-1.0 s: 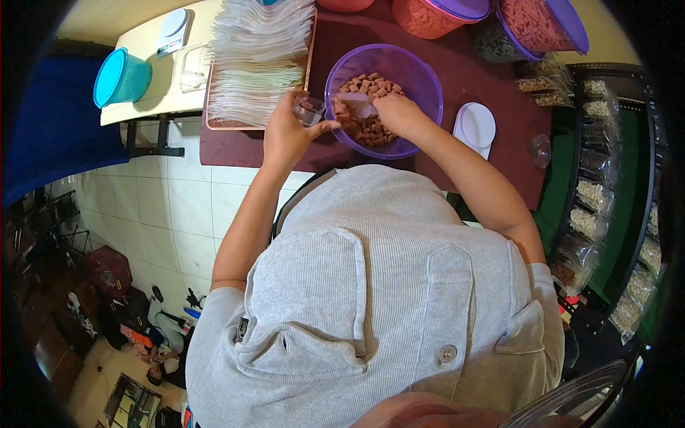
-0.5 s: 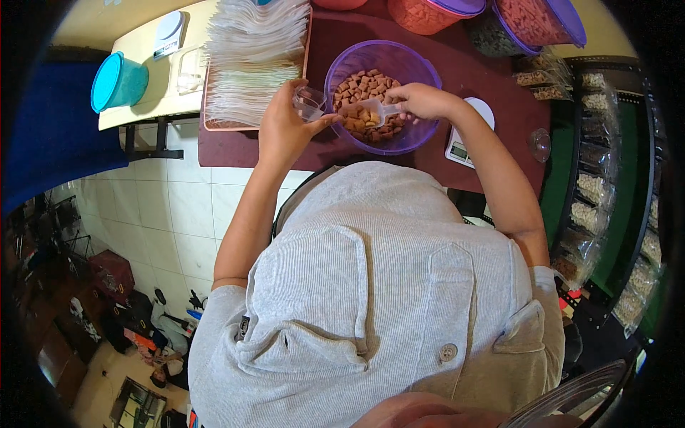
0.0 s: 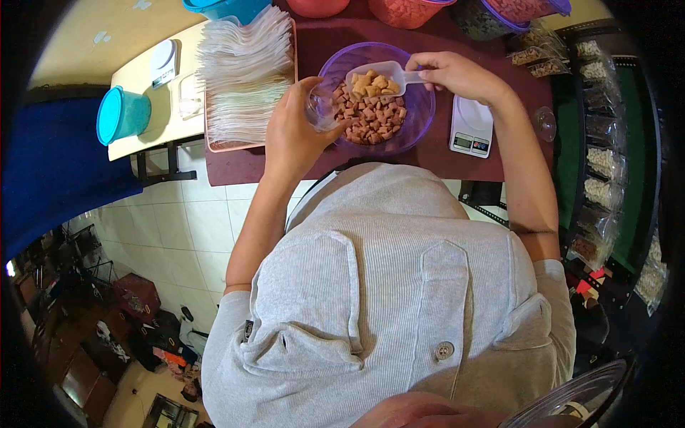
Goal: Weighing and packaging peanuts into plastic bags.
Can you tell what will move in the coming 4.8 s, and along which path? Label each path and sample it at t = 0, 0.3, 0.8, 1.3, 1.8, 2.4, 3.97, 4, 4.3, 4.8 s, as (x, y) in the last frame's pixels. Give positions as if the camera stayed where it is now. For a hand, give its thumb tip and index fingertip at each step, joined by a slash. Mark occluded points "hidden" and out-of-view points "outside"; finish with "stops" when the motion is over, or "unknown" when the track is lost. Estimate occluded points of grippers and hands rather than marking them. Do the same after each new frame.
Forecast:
translucent white plastic scoop: (380, 80) (379, 81) (384, 85) (382, 88) (374, 119) (407, 105) (370, 99) (369, 99) (368, 96) (404, 54)
small clear plastic bag: (323, 107) (340, 106) (355, 108) (357, 108) (373, 127) (305, 105) (337, 121) (338, 121) (348, 116) (327, 105)
left hand: (343, 123)/(318, 81) (356, 125)/(332, 77) (371, 124)/(346, 76) (376, 126)/(354, 77) (379, 135)/(373, 86) (318, 119)/(300, 84) (345, 137)/(330, 88) (348, 138)/(333, 88) (358, 137)/(344, 86) (338, 125)/(318, 82)
right hand: (418, 76)/(409, 79) (421, 68)/(416, 70) (420, 62)/(420, 63) (418, 68)/(418, 67) (394, 118)/(389, 105) (423, 97)/(424, 96) (393, 84)/(413, 83) (392, 85)/(413, 83) (377, 92)/(397, 77) (412, 46)/(427, 37)

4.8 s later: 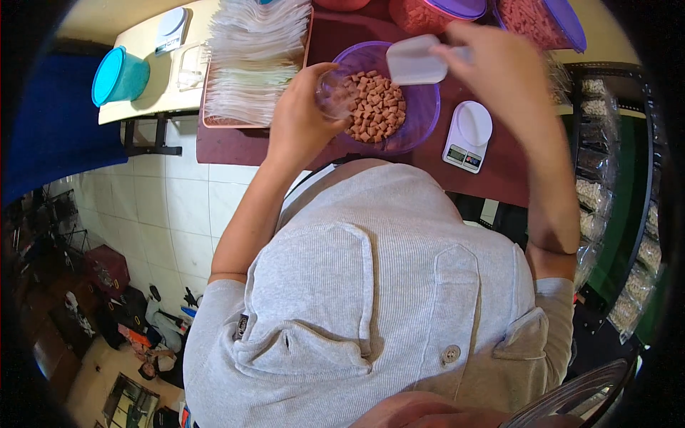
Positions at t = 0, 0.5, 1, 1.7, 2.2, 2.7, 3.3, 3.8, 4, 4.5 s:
translucent white plastic scoop: (421, 60) (356, 121) (379, 87) (404, 68) (377, 118) (377, 99) stops
small clear plastic bag: (336, 95) (304, 104) (318, 95) (367, 88) (348, 98) (463, 194) (498, 149) (495, 129) (495, 127) (525, 139)
left hand: (343, 117)/(331, 71) (314, 115)/(300, 81) (328, 112)/(318, 68) (372, 110)/(370, 51) (360, 119)/(342, 56) (471, 215)/(507, 173) (498, 165)/(513, 135) (497, 145)/(500, 104) (497, 147)/(499, 104) (482, 170)/(480, 131)
right hand: (434, 53)/(448, 47) (374, 117)/(377, 114) (399, 85)/(411, 93) (440, 70)/(470, 61) (394, 126)/(388, 119) (454, 146)/(438, 143) (487, 131)/(478, 128) (488, 123)/(480, 118) (487, 125)/(479, 118) (544, 134)/(547, 129)

